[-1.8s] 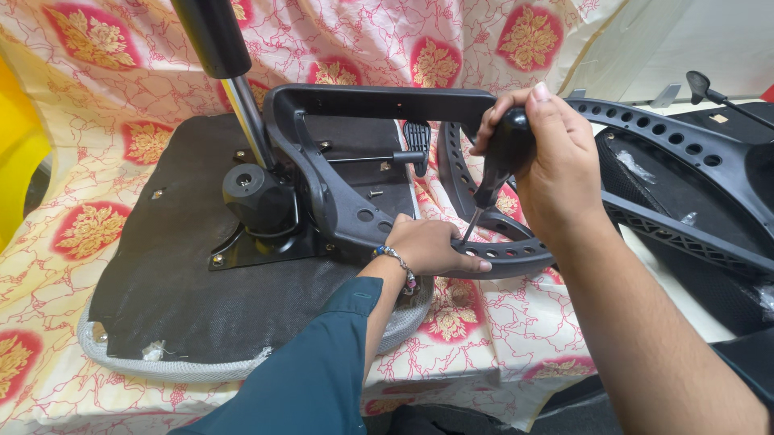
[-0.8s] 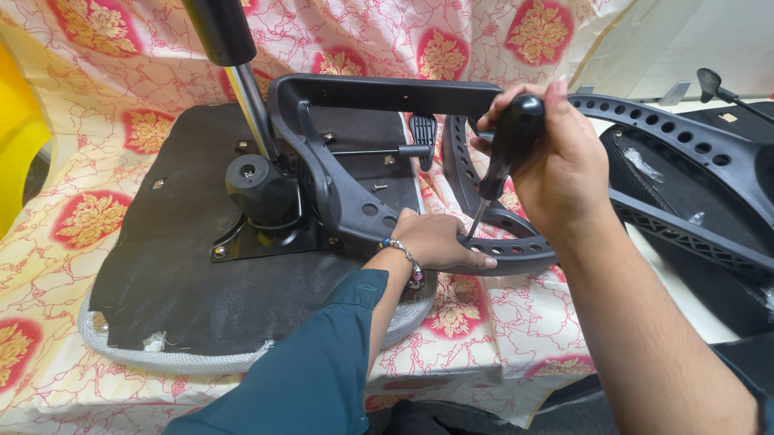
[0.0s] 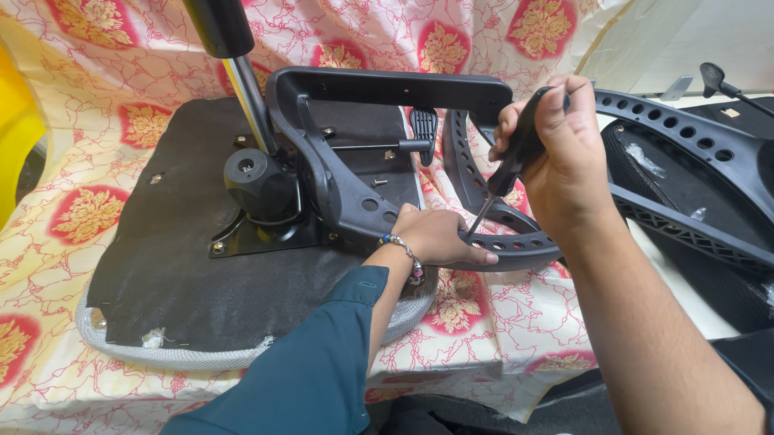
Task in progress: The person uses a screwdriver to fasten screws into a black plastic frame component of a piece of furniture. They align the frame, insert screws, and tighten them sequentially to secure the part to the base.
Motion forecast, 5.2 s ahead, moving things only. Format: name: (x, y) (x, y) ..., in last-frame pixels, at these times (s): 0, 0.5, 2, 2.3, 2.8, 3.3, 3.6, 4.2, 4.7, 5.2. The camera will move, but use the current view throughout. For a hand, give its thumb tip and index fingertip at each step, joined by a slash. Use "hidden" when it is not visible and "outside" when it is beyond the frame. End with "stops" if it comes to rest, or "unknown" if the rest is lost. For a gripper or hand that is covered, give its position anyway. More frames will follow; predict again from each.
black-handled screwdriver: (512, 161) (512, 159) (510, 151) (513, 150) (512, 146) (557, 149) (565, 149) (578, 187) (543, 203) (543, 206)
left hand: (494, 268)/(454, 246) (494, 267)/(455, 244) (494, 268)/(454, 249) (495, 269)/(456, 246) (495, 269)/(457, 245) (490, 247)/(470, 231) (478, 235)/(470, 232) (407, 171)/(405, 165) (235, 164)/(234, 159) (224, 166)/(225, 154)
right hand: (565, 90)/(541, 94) (552, 102)/(536, 93) (557, 114)/(494, 137) (566, 114)/(494, 124) (554, 125)/(483, 135) (542, 142)/(547, 130) (551, 143)/(558, 131) (585, 167)/(576, 178) (555, 182)/(547, 199) (555, 184)/(545, 200)

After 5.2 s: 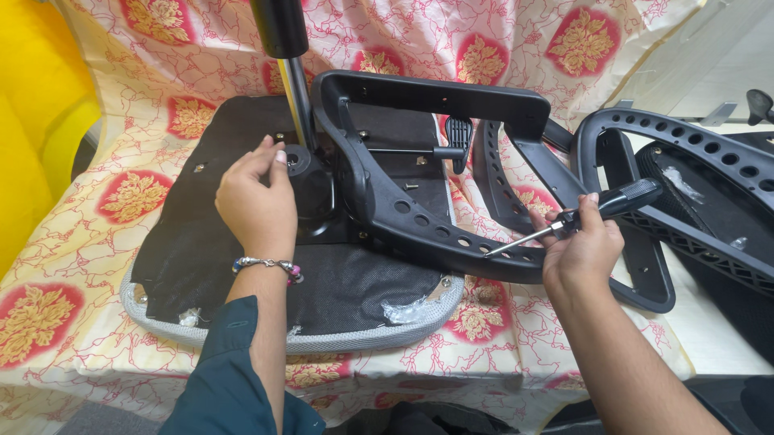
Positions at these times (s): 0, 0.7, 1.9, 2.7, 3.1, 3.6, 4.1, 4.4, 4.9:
black-handled screwdriver: (580, 216) (701, 190) (678, 157) (645, 143) (629, 118) (603, 110) (607, 110) (611, 105) (599, 97)
left hand: (281, 154)/(282, 144) (570, 227)/(544, 201) (615, 270)/(559, 250) (553, 185)/(532, 175) (580, 195)/(553, 200) (573, 195)/(541, 197) (578, 192)/(548, 197) stops
right hand: (596, 195)/(583, 210) (685, 174)/(702, 170) (646, 153)/(669, 145) (618, 141)/(637, 133) (601, 128)/(621, 119) (571, 120)/(602, 121) (582, 142)/(590, 127) (584, 136)/(581, 124) (585, 120)/(576, 105)

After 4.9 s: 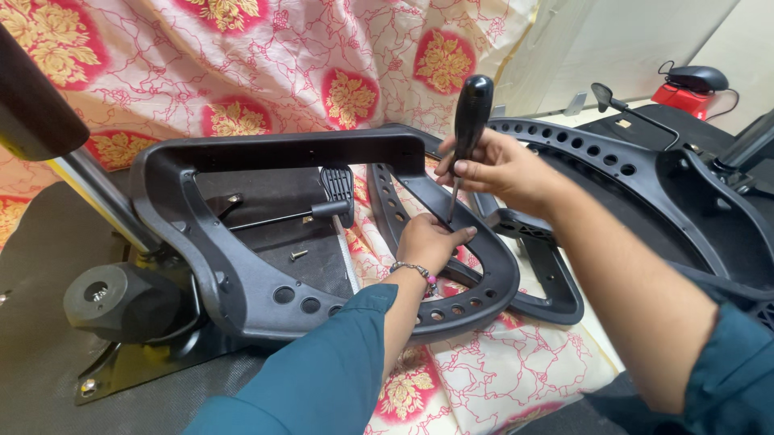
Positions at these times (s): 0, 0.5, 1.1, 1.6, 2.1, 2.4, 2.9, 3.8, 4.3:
black-handled screwdriver: (466, 141) (458, 157) (499, 158) (470, 151) (466, 148) (479, 148) (457, 156) (462, 147) (462, 146)
right hand: (458, 169)/(446, 151) (469, 156)/(443, 165) (525, 135)/(477, 172) (447, 165)/(451, 153) (484, 140)/(456, 152) (500, 151)/(464, 172) (483, 143)/(445, 175) (483, 138)/(451, 153) (484, 136)/(453, 152)

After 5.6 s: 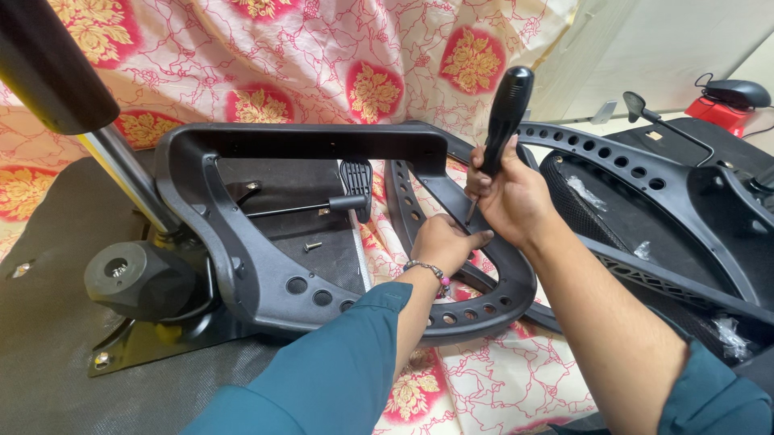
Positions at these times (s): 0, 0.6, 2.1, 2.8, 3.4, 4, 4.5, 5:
black-handled screwdriver: (496, 143) (483, 150) (514, 167) (485, 146) (491, 151) (497, 152) (501, 157) (511, 158)
right hand: (517, 130)/(481, 159) (505, 139)/(472, 165) (514, 151)/(487, 189) (481, 166)/(471, 157) (479, 178)/(482, 145) (484, 163)/(527, 121) (492, 134)/(513, 118) (517, 119)/(541, 82)

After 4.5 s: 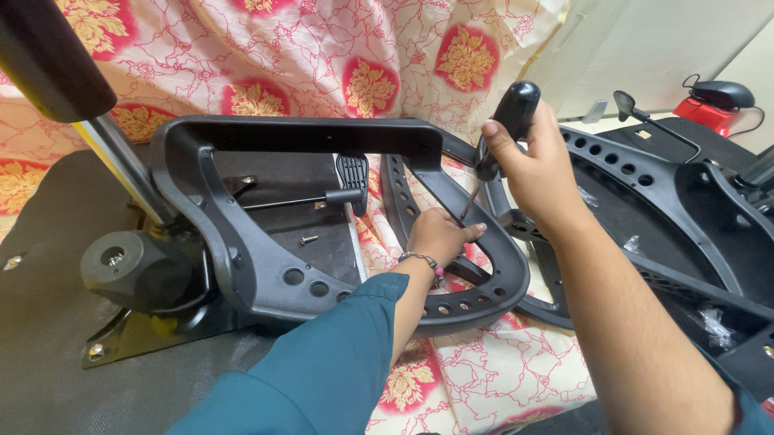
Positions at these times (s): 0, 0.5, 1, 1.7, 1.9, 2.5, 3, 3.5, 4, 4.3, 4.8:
black-handled screwdriver: (496, 149) (505, 148) (501, 146) (512, 146) (539, 132) (500, 210) (461, 227) (454, 229) (454, 226) (493, 186) (496, 135)
left hand: (483, 232)/(459, 241) (484, 231)/(458, 240) (480, 220)/(445, 224) (466, 217)/(457, 215) (462, 214)/(451, 217) (343, 204)/(336, 199) (89, 267)/(81, 255) (85, 270)/(78, 256) (202, 215)/(204, 202) (382, 213)/(375, 203) (437, 188)/(428, 183)
right hand: (487, 126)/(507, 111) (510, 110)/(534, 74) (530, 113)/(520, 78) (537, 101)/(557, 65) (599, 88)/(633, 56) (568, 214)/(559, 207) (524, 222)/(522, 221) (521, 224)/(520, 222) (525, 213)/(509, 214) (571, 158)/(555, 159) (536, 107)/(543, 97)

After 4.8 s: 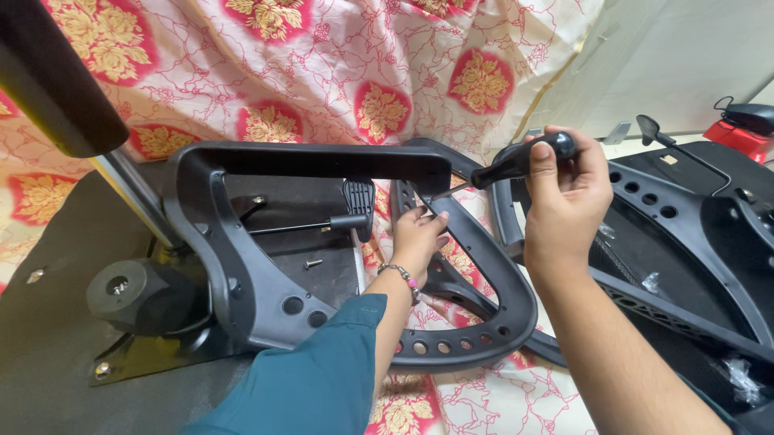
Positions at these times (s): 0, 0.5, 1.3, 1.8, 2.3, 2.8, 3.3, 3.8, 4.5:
black-handled screwdriver: (498, 170) (491, 159) (466, 140) (469, 134) (468, 135) (472, 132) (485, 146) (462, 133) (474, 145)
right hand: (541, 144)/(550, 133) (516, 128)/(528, 114) (464, 101)/(508, 111) (478, 116)/(493, 86) (469, 99)/(503, 86) (483, 118)/(474, 98) (499, 90)/(521, 84) (454, 94)/(487, 78) (483, 140)/(462, 111)

